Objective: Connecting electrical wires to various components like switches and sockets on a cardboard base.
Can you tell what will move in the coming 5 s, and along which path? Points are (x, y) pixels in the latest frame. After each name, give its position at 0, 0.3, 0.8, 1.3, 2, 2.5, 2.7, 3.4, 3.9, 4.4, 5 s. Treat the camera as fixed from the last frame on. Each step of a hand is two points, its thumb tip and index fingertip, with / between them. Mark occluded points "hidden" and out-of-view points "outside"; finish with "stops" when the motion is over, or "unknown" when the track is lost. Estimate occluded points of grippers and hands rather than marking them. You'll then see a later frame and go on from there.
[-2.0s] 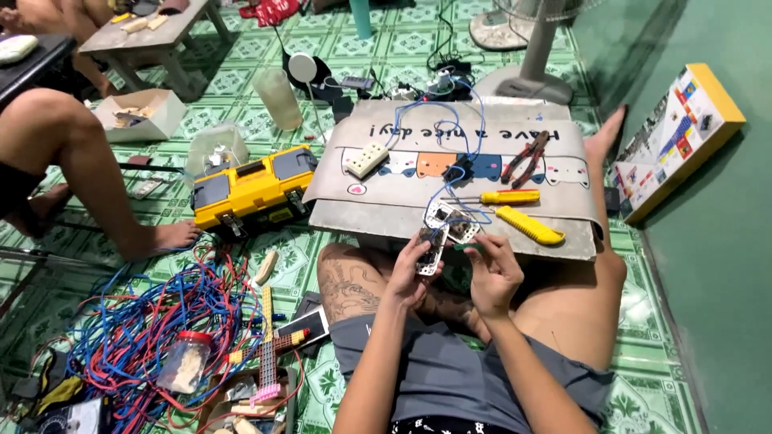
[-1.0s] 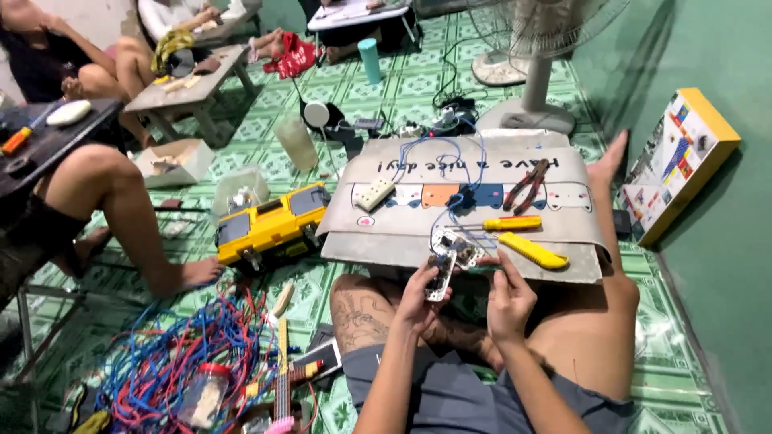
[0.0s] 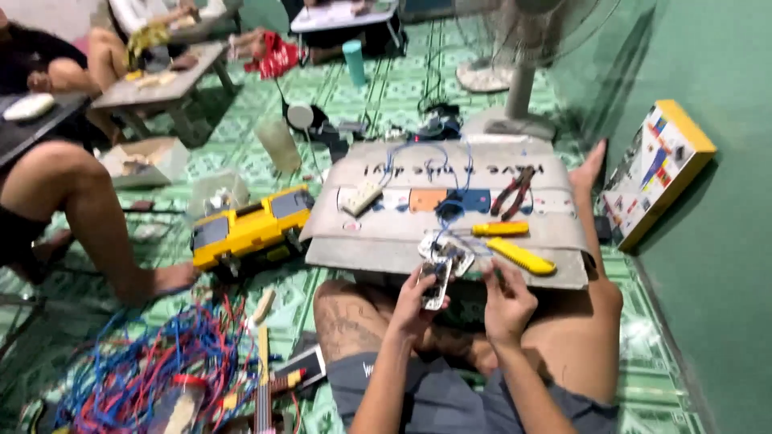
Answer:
green-handled screwdriver: (485, 270) (480, 265) (477, 273) (472, 275) (479, 274) (471, 292) (473, 291) (497, 270) (516, 268) (507, 274) (494, 276)
left hand: (436, 277)/(432, 262) (433, 276)/(430, 262) (432, 277)/(432, 264) (431, 276)/(431, 263) (433, 276)/(433, 263) (439, 280)/(432, 261) (443, 278)/(434, 260) (428, 274)/(422, 258) (427, 275)/(422, 257) (432, 283)/(438, 268) (434, 288)/(447, 277)
right hand: (490, 269)/(496, 259) (489, 268)/(491, 254) (477, 271)/(485, 263) (477, 273)/(482, 265) (475, 271)/(475, 266) (448, 287)/(449, 282) (450, 284)/(451, 282) (488, 265)/(488, 264) (502, 266)/(508, 245) (497, 278)/(504, 259) (484, 273)/(497, 269)

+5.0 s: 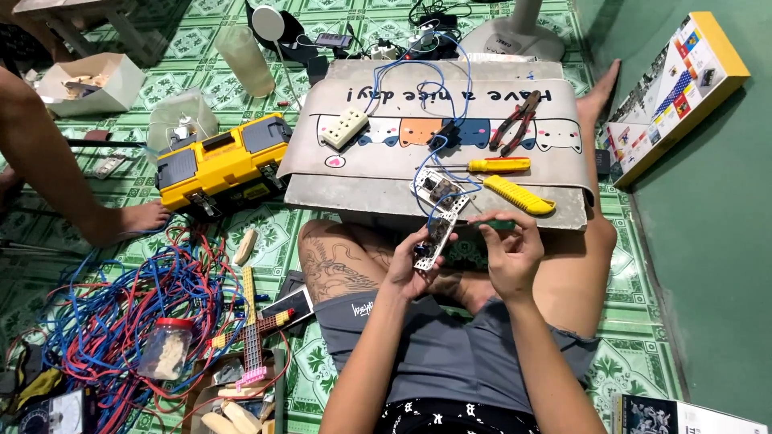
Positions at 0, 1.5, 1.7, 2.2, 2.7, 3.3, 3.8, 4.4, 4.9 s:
white socket module with exposed back: (433, 241) (441, 245) (442, 243) (441, 242) (425, 241) (442, 245) (438, 245) (451, 250) (451, 251)
green-handled screwdriver: (495, 224) (483, 247) (487, 247) (489, 248) (528, 237) (533, 239) (530, 243) (536, 247) (525, 243)
blue wire: (468, 182) (493, 196) (493, 195) (494, 196) (493, 195) (492, 200) (512, 204) (473, 200) (473, 200)
left hand: (425, 233)/(440, 221) (453, 241)/(436, 211) (452, 242)/(437, 210) (450, 241)/(437, 210) (450, 240)/(432, 211) (443, 238)/(442, 210) (430, 234)/(441, 217) (445, 240)/(457, 223) (447, 239)/(459, 224)
right hand: (483, 220)/(499, 216) (463, 242)/(463, 238) (465, 242)/(466, 239) (465, 244)/(467, 241) (498, 229)/(502, 226) (501, 225)/(504, 224) (512, 245)/(505, 230) (519, 242)/(521, 235) (504, 238)/(510, 238)

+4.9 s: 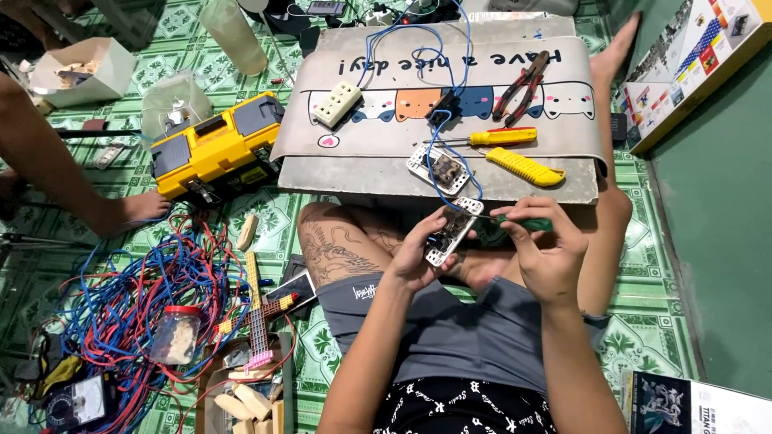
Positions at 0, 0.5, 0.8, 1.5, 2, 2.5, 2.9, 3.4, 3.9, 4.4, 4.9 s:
right hand: (504, 218)/(510, 218) (491, 213)/(505, 209) (485, 213)/(497, 210) (499, 212)/(515, 201) (503, 211)/(527, 212) (499, 216)/(527, 218) (494, 212)/(509, 211) (503, 215)/(526, 199) (497, 222)/(505, 203) (517, 215)/(531, 198) (508, 214)/(524, 201)

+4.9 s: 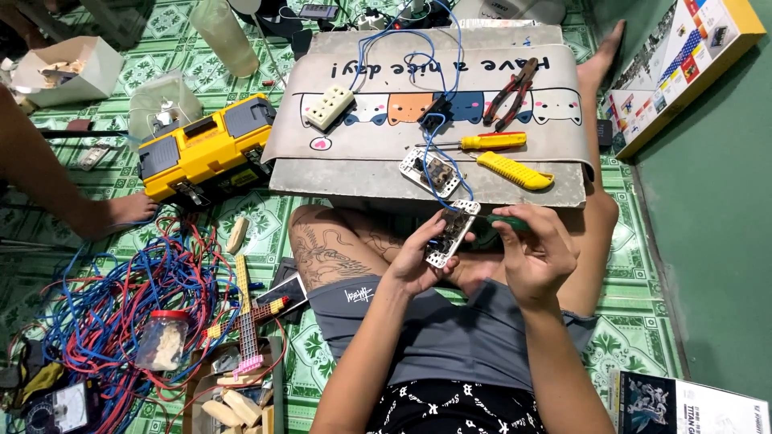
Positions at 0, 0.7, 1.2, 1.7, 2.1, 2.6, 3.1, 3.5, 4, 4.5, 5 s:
right hand: (499, 218)/(515, 205) (510, 215)/(522, 194) (514, 213)/(521, 191) (517, 216)/(520, 189) (503, 214)/(524, 193) (505, 221)/(519, 203) (503, 213)/(509, 199) (500, 220)/(518, 198) (506, 217)/(509, 202) (512, 216)/(523, 193) (513, 225)/(531, 208)

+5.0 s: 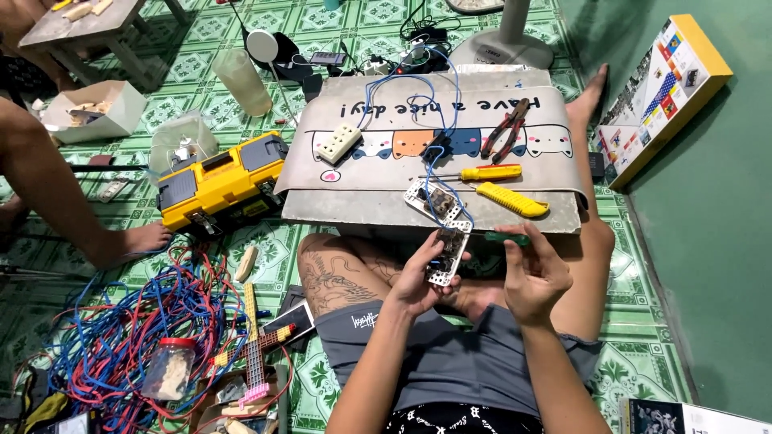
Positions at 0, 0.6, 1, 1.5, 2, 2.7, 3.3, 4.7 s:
green-handled screwdriver: (505, 239) (504, 234) (507, 236) (506, 237) (508, 235) (522, 232) (496, 239) (493, 248)
left hand: (443, 244)/(450, 228) (443, 243)/(451, 228) (445, 244)/(453, 228) (447, 243)/(456, 229) (449, 245)/(459, 229) (446, 245)/(454, 231) (447, 247)/(452, 229) (456, 255)/(456, 231)
right hand: (512, 248)/(528, 231) (509, 235)/(517, 219) (506, 234)/(516, 224) (508, 237)/(516, 223) (521, 235)/(520, 225) (540, 231)/(531, 227) (471, 235)/(475, 230) (478, 250)/(477, 241)

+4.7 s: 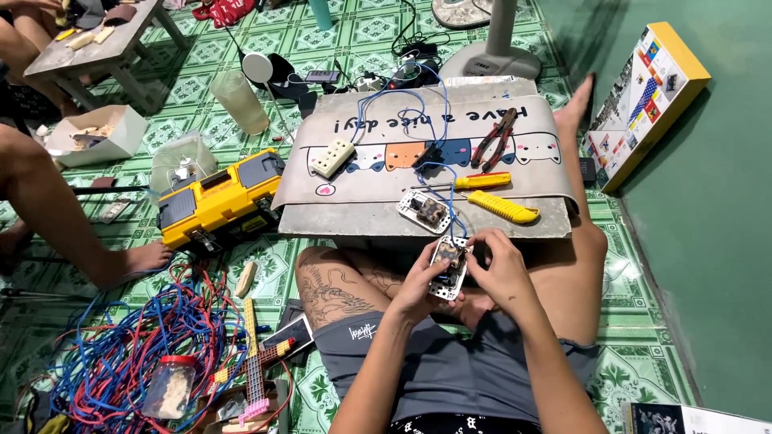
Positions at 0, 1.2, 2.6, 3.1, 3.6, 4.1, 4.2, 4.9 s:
white socket module with exposed back: (449, 266) (425, 255) (363, 227) (367, 226) (369, 222) (370, 196) (375, 183) (371, 163)
green-handled screwdriver: (484, 253) (485, 228) (500, 200) hidden hidden hidden hidden hidden
left hand: (448, 262)/(448, 238) (421, 249)/(419, 230) (386, 239)/(336, 217) (391, 245)/(339, 210) (389, 251)/(339, 206) (396, 216)/(351, 171) (398, 205)/(360, 159) (385, 177)/(364, 151)
right hand: (469, 256)/(468, 247) (476, 226)/(476, 223) (483, 195)/(492, 202) (427, 318)/(423, 332) unknown

